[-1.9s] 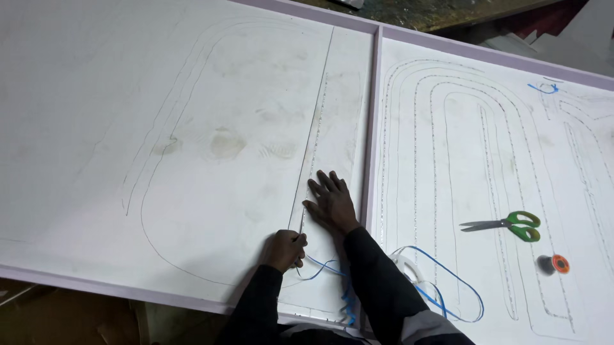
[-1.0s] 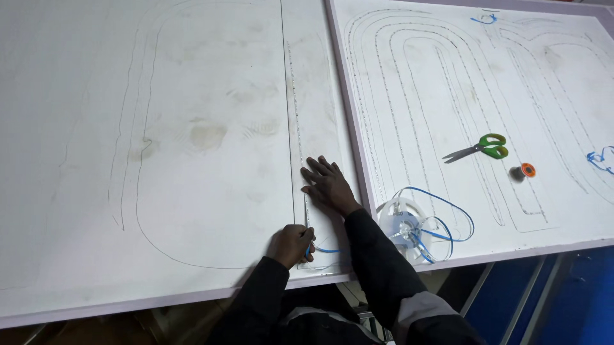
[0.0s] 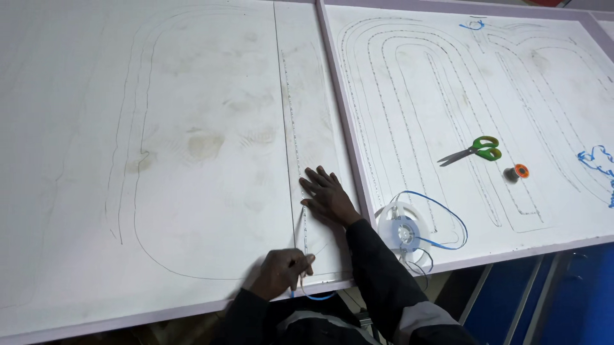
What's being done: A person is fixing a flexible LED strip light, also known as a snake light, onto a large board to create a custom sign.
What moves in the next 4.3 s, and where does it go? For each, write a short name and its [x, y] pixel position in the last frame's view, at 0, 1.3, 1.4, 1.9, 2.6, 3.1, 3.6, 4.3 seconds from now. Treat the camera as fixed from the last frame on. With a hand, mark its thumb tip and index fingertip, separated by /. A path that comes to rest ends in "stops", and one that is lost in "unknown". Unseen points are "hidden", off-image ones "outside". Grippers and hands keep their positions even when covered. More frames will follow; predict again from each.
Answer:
flexible LED strip: [301, 228] [301, 213] [300, 212] [300, 212] [300, 213] [296, 214] [294, 221] [281, 225]
left hand: [313, 257]/[309, 276] [298, 222]/[299, 218] [298, 221]/[299, 219] [297, 222]/[304, 225] [298, 224]/[304, 226] [290, 225]/[291, 223] [284, 234]/[292, 245] [264, 234]/[263, 244]
right hand: [303, 201]/[300, 179] [299, 202]/[297, 180] [300, 202]/[297, 180] [299, 202]/[298, 185] [308, 212]/[301, 208] stops

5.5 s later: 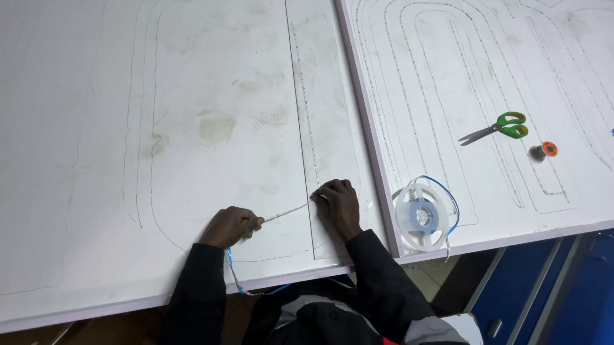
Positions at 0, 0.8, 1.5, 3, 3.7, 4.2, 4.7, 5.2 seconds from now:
flexible LED strip: [287, 212] [281, 208] [278, 203] [261, 210] [253, 211] [246, 211] [236, 207] [227, 205]
blue adhesive backing ribbon: [229, 259] [229, 274] [221, 244] [195, 264] [184, 266] [183, 274] stops
left hand: [259, 218]/[260, 227] [255, 213]/[256, 217] [256, 202]/[257, 205] [218, 216]/[219, 227] [208, 215]/[210, 225] [204, 213]/[204, 224] [198, 203]/[197, 214] [202, 200]/[196, 204]
right hand: [316, 196]/[316, 195] [311, 202]/[307, 202] [305, 204]/[303, 202] [307, 207]/[304, 207] [297, 228]/[293, 206] [284, 227]/[284, 205] [265, 228]/[268, 207] [255, 232]/[259, 206]

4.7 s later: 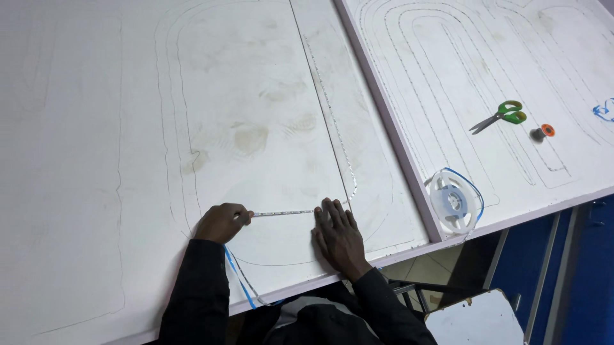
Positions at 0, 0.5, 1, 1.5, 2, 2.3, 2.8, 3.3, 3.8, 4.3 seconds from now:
flexible LED strip: [284, 213] [274, 211] [275, 213] [279, 219] [273, 219] [268, 217] [264, 219] [258, 213] [258, 205] [258, 207]
blue adhesive backing ribbon: [240, 280] [238, 284] [222, 296] [214, 303] [213, 304] [216, 301] [216, 299] [219, 287] [225, 269] [225, 268]
left hand: [250, 212]/[247, 224] [251, 209]/[243, 215] [251, 216]/[240, 222] [253, 222]/[243, 229] [249, 223]/[240, 229] [247, 219]/[239, 225] [247, 218]/[238, 224] [240, 208]/[234, 213] [231, 183]/[225, 185] [226, 188]/[226, 187]
right hand: [314, 230]/[313, 209] [305, 235]/[305, 210] [297, 233]/[307, 205] [298, 233]/[310, 207] [296, 234]/[298, 210] [288, 235]/[291, 211] [280, 237]/[281, 212] [273, 240]/[275, 215] [271, 236]/[273, 215] [279, 219]/[275, 215]

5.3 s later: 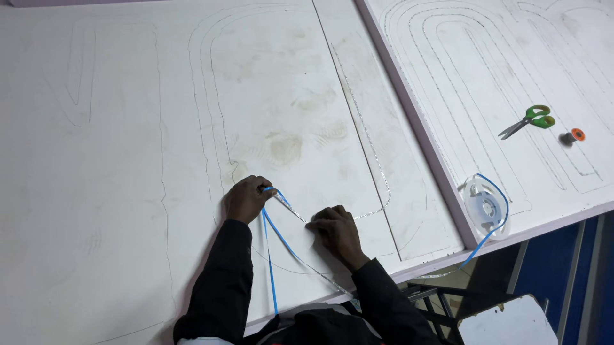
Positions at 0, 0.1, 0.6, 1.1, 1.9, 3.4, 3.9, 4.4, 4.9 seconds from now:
flexible LED strip: [294, 212] [294, 212] [295, 207] [298, 205] [295, 174] [283, 119] [298, 132] [295, 127] [287, 128]
blue adhesive backing ribbon: [272, 275] [273, 273] [276, 267] [280, 264] [265, 252] [286, 248] [282, 243] [281, 232] [294, 225]
left hand: [273, 192]/[271, 190] [276, 189]/[273, 188] [281, 186]/[278, 184] [289, 182]/[285, 181] [251, 144]/[251, 140] [292, 157]/[289, 154] [293, 156]/[294, 152] [294, 159]/[292, 144] [288, 146]/[286, 134]
right hand: [317, 228]/[310, 229] [319, 231]/[310, 229] [317, 239]/[307, 233] [312, 247]/[303, 229] [289, 145]/[290, 149] [326, 81]/[324, 88] [327, 19]/[320, 6] [295, 154]/[299, 160] [306, 148]/[306, 159]

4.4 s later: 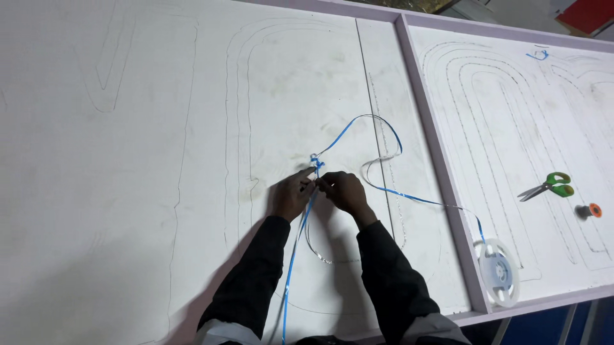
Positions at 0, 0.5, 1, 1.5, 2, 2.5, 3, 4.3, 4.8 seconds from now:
flexible LED strip: [321, 153] [314, 154] [305, 156] [306, 152] [304, 153] [301, 154] [307, 147] [302, 169] [310, 182]
blue adhesive backing ribbon: [292, 264] [311, 264] [328, 256] [327, 255] [311, 249] [307, 255] [312, 261] [428, 298] [428, 298]
left hand: [314, 186]/[315, 170] [312, 172]/[311, 160] [308, 169]/[310, 167] [309, 167]/[310, 162] [304, 162]/[305, 159] [300, 164]/[302, 164] [306, 162]/[305, 154] [300, 157]/[302, 147] [312, 157]/[313, 147]
right hand: [317, 181]/[319, 188] [335, 183]/[332, 193] [363, 156]/[357, 166] [317, 177]/[315, 181] [320, 154]/[319, 158] [303, 237]/[302, 244] [331, 301]/[332, 287] [332, 258]/[325, 247] [321, 260]/[321, 253]

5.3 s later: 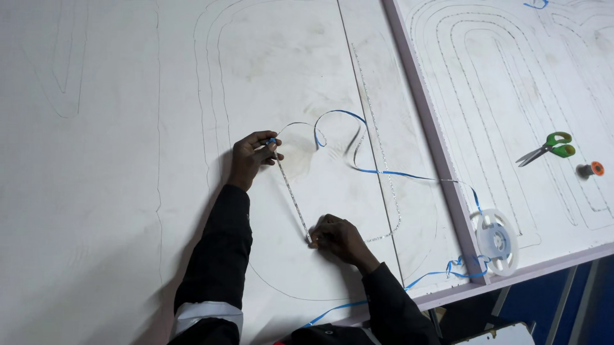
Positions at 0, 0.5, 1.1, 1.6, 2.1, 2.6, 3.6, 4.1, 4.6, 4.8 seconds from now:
flexible LED strip: [281, 168] [282, 169] [274, 167] [274, 167] [278, 165] [275, 184] [282, 167] [281, 158] [282, 153] [281, 152]
left hand: [276, 144]/[275, 134] [277, 144]/[275, 135] [271, 145]/[271, 137] [269, 147]/[272, 137] [274, 145]/[272, 133] [270, 168]/[268, 150] [279, 147]/[281, 134] [281, 146]/[281, 133] [280, 141]/[281, 127] [279, 139]/[280, 126]
right hand: [312, 245]/[313, 240] [313, 244]/[313, 238] [313, 245]/[315, 234] [310, 241]/[313, 234] [311, 243]/[314, 234] [313, 244]/[313, 238] [308, 230]/[312, 225] [295, 214]/[309, 214] [287, 199]/[306, 200] [291, 194]/[306, 193]

